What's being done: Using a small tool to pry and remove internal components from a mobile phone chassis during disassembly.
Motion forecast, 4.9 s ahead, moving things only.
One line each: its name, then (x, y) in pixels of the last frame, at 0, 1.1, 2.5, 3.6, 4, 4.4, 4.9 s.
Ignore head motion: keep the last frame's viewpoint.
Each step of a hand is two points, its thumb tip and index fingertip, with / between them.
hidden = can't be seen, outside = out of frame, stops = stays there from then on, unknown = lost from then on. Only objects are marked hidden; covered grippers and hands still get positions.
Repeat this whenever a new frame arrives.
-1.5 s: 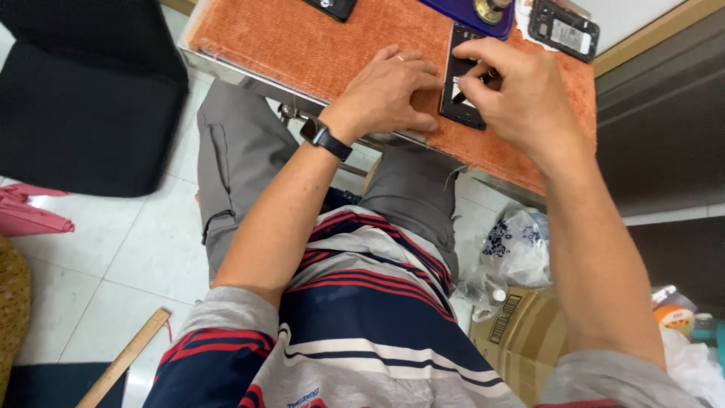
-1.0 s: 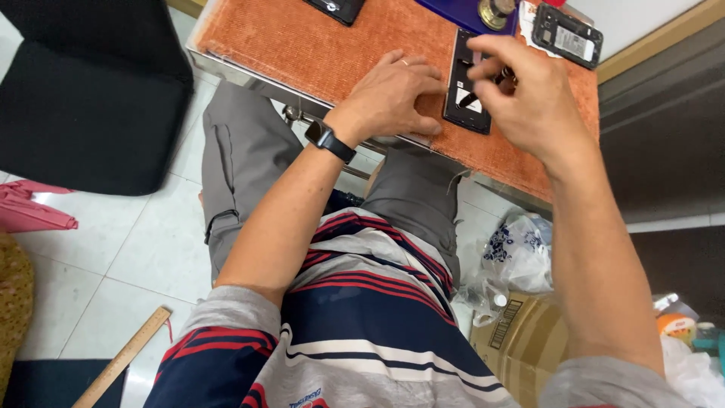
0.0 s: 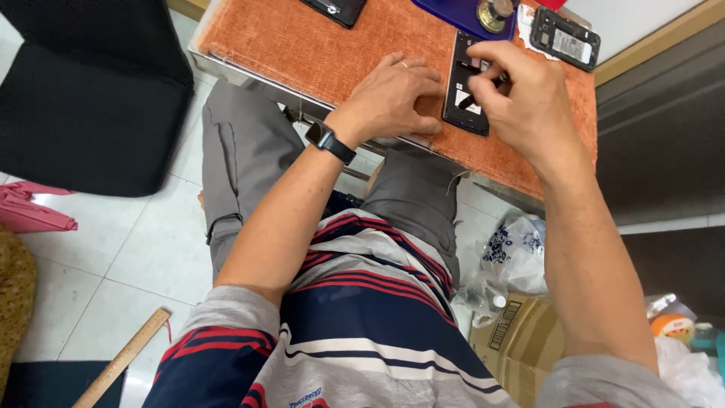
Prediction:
right hand: (479, 80)/(467, 55) (481, 88)/(479, 90) (476, 86)/(473, 58) (478, 86)/(465, 57) (477, 88)/(466, 57) (474, 83)/(469, 57) (483, 73)/(472, 52)

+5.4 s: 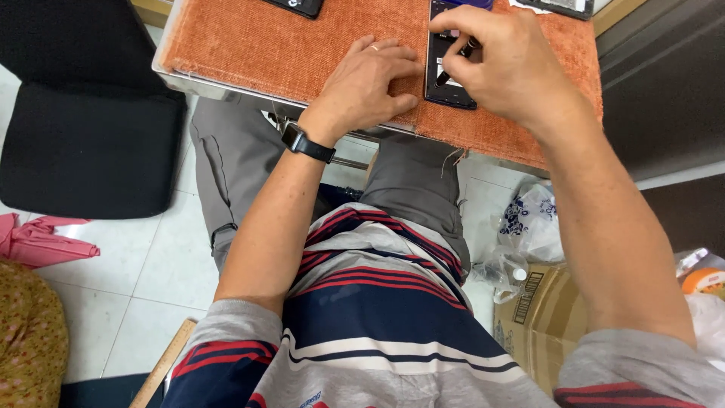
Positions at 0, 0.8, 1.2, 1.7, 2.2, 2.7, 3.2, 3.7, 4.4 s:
left hand: (413, 101)/(424, 76) (549, 198)/(494, 207) (576, 167)/(528, 171) (441, 129)/(426, 128) (508, 200)/(499, 193) (408, 72)/(409, 77) (411, 87)/(433, 66) (420, 60)/(436, 54) (419, 73)/(432, 58)
right hand: (457, 55)/(435, 31) (459, 48)/(433, 18) (464, 46)/(434, 14) (457, 41)/(437, 15) (470, 53)/(437, 16) (450, 51)/(447, 36) (463, 62)/(442, 57) (444, 37)/(429, 19) (468, 32)/(443, 23)

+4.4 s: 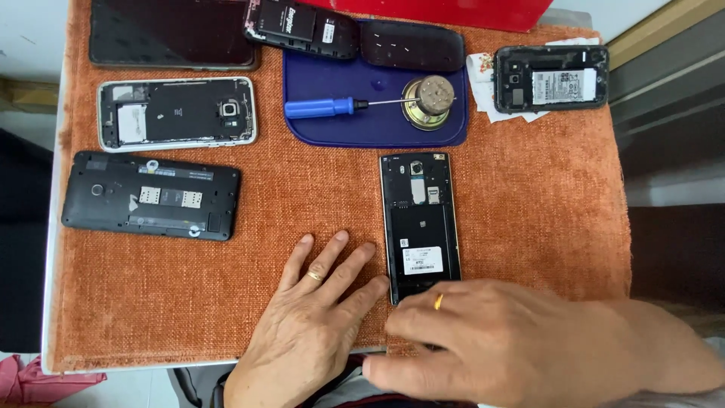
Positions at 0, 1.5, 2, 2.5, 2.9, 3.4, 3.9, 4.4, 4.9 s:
black precision screwdriver: hidden (420, 302) (420, 307) (410, 309) (413, 311) (420, 298) (403, 308) stops
left hand: (367, 311)/(382, 281) (351, 308)/(373, 280) (348, 308)/(371, 281) (349, 307)/(370, 280) (348, 305)/(370, 280) (350, 303)/(371, 282) stops
right hand: (410, 376)/(371, 358) (448, 328)/(426, 302) (457, 332)/(427, 316) (436, 335)/(415, 324) (433, 331)/(415, 332) (453, 322)/(429, 300) (434, 329)/(404, 303) (445, 334)/(409, 309) (450, 348)/(403, 330)

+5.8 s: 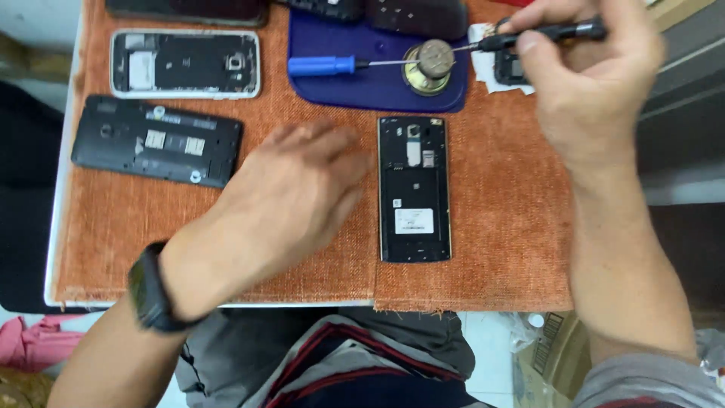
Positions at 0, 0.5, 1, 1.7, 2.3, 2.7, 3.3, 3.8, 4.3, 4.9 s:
black precision screwdriver: (530, 37) (521, 42) (522, 43) (541, 39) (553, 35) (551, 36) (565, 70) (546, 162) (468, 256) (467, 253)
left hand: (362, 187)/(370, 168) (403, 149)/(405, 135) (408, 147)/(411, 132) (444, 55)/(438, 54) (440, 49)/(435, 61) (434, 55)/(421, 70) (398, 56)/(384, 64) (387, 277)/(392, 225) (386, 276)/(388, 231) (385, 277)/(387, 234)
right hand: (524, 34)/(529, 19) (517, 41)/(511, 14) (521, 42)/(513, 19) (535, 41)/(529, 18) (552, 33)/(543, 21) (552, 33)/(544, 19) (545, 53)/(548, 62) (541, 150)/(551, 149) (467, 226)/(485, 218) (461, 226)/(481, 214)

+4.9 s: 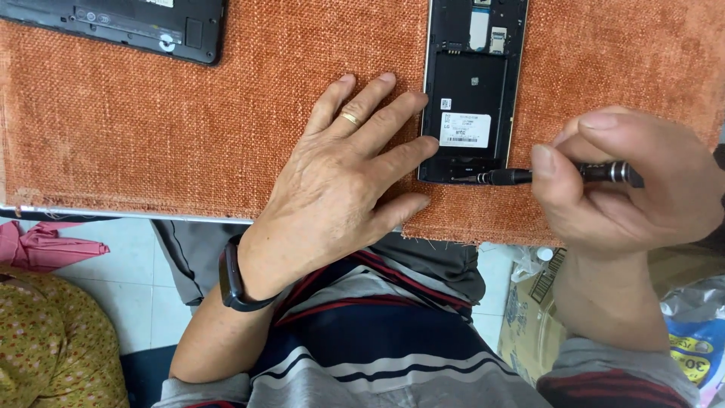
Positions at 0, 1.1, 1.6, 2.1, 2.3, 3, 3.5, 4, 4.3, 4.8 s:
black precision screwdriver: (546, 175) (507, 188) (506, 191) (507, 197) (507, 200) (491, 204) (497, 210) (501, 213) (505, 223) (507, 213)
left hand: (424, 200)/(433, 144) (426, 200)/(433, 145) (422, 211)/(435, 151) (417, 211)/(432, 161) (421, 221)/(430, 163) (419, 227)/(422, 175) (424, 246)/(432, 171) (429, 250)/(433, 167) (436, 233)/(408, 114) (446, 237)/(417, 121)
right hand: (542, 137)/(585, 119) (510, 169)/(545, 197) (479, 168)/(482, 178) unknown

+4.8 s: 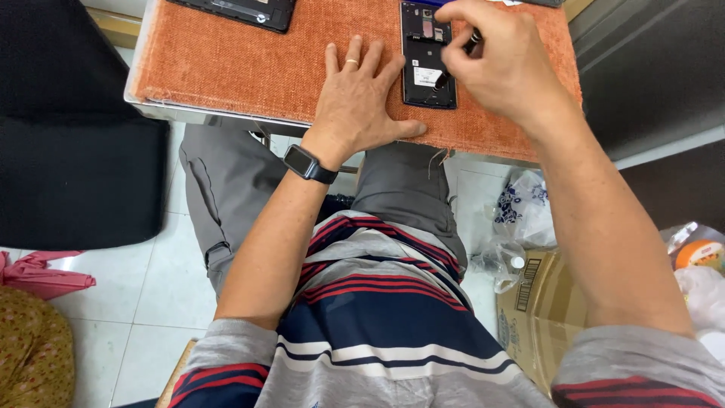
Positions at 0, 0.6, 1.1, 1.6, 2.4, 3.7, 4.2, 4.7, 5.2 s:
left hand: (428, 130)/(402, 57) (426, 128)/(404, 66) (424, 127)/(413, 65) (423, 127)/(416, 73) (423, 125)/(414, 76) (417, 117)/(406, 72) stops
right hand: (450, 54)/(436, 24) (454, 56)/(439, 19) (449, 59)/(428, 27) (454, 60)/(431, 27) (450, 57)/(437, 35) (449, 63)/(432, 30) (447, 64)/(427, 36) (450, 61)/(431, 29) (442, 66)/(422, 33)

